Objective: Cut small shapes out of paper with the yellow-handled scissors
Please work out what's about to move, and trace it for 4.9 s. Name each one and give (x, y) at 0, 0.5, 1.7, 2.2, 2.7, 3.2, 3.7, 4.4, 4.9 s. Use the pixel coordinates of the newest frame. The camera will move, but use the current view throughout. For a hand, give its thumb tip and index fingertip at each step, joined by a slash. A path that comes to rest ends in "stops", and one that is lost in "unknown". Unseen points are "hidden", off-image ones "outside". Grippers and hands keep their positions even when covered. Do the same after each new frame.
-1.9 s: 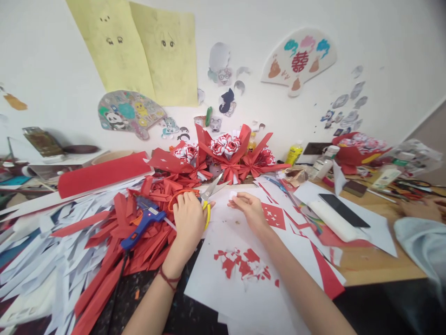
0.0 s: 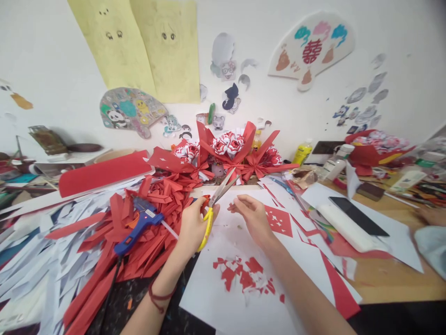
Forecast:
yellow and red handled scissors: (211, 202) (209, 201) (218, 212) (219, 213) (221, 214) (223, 215) (225, 214) (215, 209) (219, 210)
small folded white paper piece: (233, 199) (232, 199) (236, 200) (235, 201) (237, 202) (239, 200) (237, 201) (231, 208) (224, 215)
left hand: (216, 209)/(211, 213) (211, 205)/(208, 209) (223, 218)/(217, 213) (224, 220)/(217, 215) (226, 221)/(219, 218) (229, 221)/(221, 222) (228, 220)/(220, 224) (222, 212)/(215, 219) (220, 217)/(218, 220)
right hand: (236, 201)/(235, 201) (235, 202)/(234, 202) (240, 206)/(241, 202) (241, 207)/(242, 204) (242, 206)/(241, 200) (244, 206)/(243, 204) (241, 207)/(240, 209) (235, 205)/(233, 207) (227, 214)/(224, 218)

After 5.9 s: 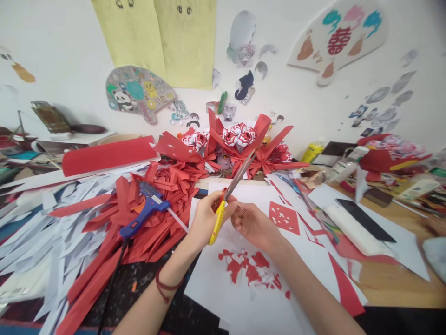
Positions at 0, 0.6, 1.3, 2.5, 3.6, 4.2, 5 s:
yellow and red handled scissors: (226, 196) (213, 190) (219, 192) (230, 205) stops
small folded white paper piece: (238, 207) (228, 202) (234, 203) (253, 190) (251, 193) (249, 191) (249, 188)
left hand: (238, 207)/(235, 204) (227, 197)/(222, 201) (230, 203)/(226, 205) (236, 213)/(227, 210) (238, 213)/(227, 212) stops
right hand: (238, 205)/(232, 207) (230, 210)/(225, 208) (236, 205)/(234, 210) (257, 195)/(253, 192) (255, 197)/(252, 195) (253, 197)/(250, 197) (250, 198)/(248, 201)

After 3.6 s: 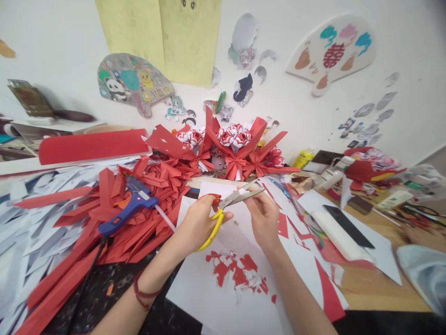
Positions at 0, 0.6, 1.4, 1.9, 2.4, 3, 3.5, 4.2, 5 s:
yellow and red handled scissors: (222, 205) (222, 204) (222, 203) (222, 203) (220, 202) (220, 198) (210, 193) (209, 213) (223, 211)
small folded white paper piece: (243, 192) (241, 190) (241, 187) (241, 188) (239, 193) (256, 185) (238, 190) (239, 196) hidden
left hand: (228, 213)/(218, 211) (228, 211)/(218, 211) (228, 209)/(218, 213) (229, 210)/(218, 215) (228, 207)/(216, 215) (221, 204)/(211, 199) (212, 196)/(200, 185) (199, 201)/(204, 199) (219, 218)/(224, 209)
right hand: (246, 197)/(244, 194) (244, 197)/(242, 196) (242, 197)/(240, 200) (241, 198)/(238, 202) (241, 196)/(237, 199) (259, 189)/(253, 193) (247, 192)/(242, 200) (244, 194)/(240, 203) (232, 205)/(224, 213)

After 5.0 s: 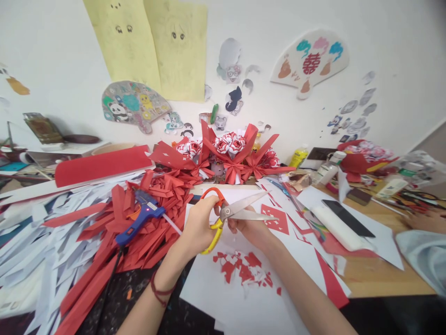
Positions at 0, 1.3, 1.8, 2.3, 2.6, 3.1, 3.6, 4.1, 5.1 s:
yellow and red handled scissors: (224, 213) (213, 202) (213, 207) (217, 209) (218, 209) (218, 209) (218, 209) (219, 209) (225, 208)
small folded white paper piece: hidden (231, 203) (239, 193) (235, 197) (236, 197) (236, 196) (235, 197) (237, 196) (240, 192)
left hand: (221, 220)/(225, 211) (226, 205)/(220, 202) (218, 217)/(208, 212) (222, 217)/(212, 212) (222, 218)/(215, 211) (225, 218)/(215, 210) (228, 218)/(214, 211) (228, 218)/(217, 211) (234, 216)/(221, 219)
right hand: (232, 208)/(226, 215) (234, 207)/(234, 207) (243, 202)/(244, 200) (240, 205)/(241, 202) (240, 205)/(241, 203) (241, 204)/(242, 201) (240, 206)/(241, 200) (241, 205)/(242, 198) (241, 202)/(242, 201)

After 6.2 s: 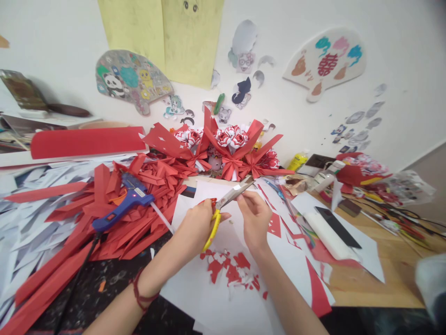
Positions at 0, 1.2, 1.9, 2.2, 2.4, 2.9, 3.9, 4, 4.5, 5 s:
yellow and red handled scissors: (219, 206) (215, 197) (217, 201) (219, 204) stops
small folded white paper piece: (237, 188) (226, 203) (252, 195) (245, 193) stops
left hand: (228, 213)/(214, 216) (223, 208)/(218, 210) (212, 202)/(205, 196) (223, 210)/(214, 212) (227, 213)/(216, 215) (227, 212)/(217, 213) (227, 212)/(219, 209) (227, 212)/(220, 209) (228, 213)/(219, 214) (226, 214)/(218, 211)
right hand: (240, 196)/(238, 194) (227, 207)/(227, 207) (254, 193)/(254, 192) (249, 194)/(248, 197) (243, 196)/(243, 201) (240, 199)/(241, 202) stops

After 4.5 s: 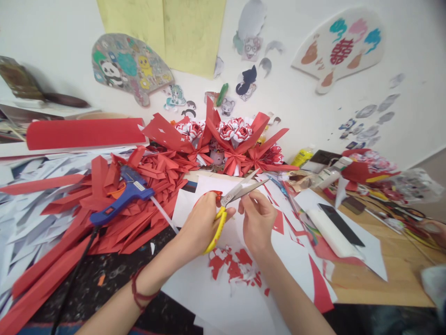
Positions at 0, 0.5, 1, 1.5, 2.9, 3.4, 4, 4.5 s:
left hand: (231, 208)/(221, 210) (229, 210)/(220, 206) (229, 209)/(216, 208) (227, 207)/(215, 205) (223, 207)/(214, 201) (219, 206)/(213, 199) (219, 207)/(210, 201) (217, 207)/(209, 202)

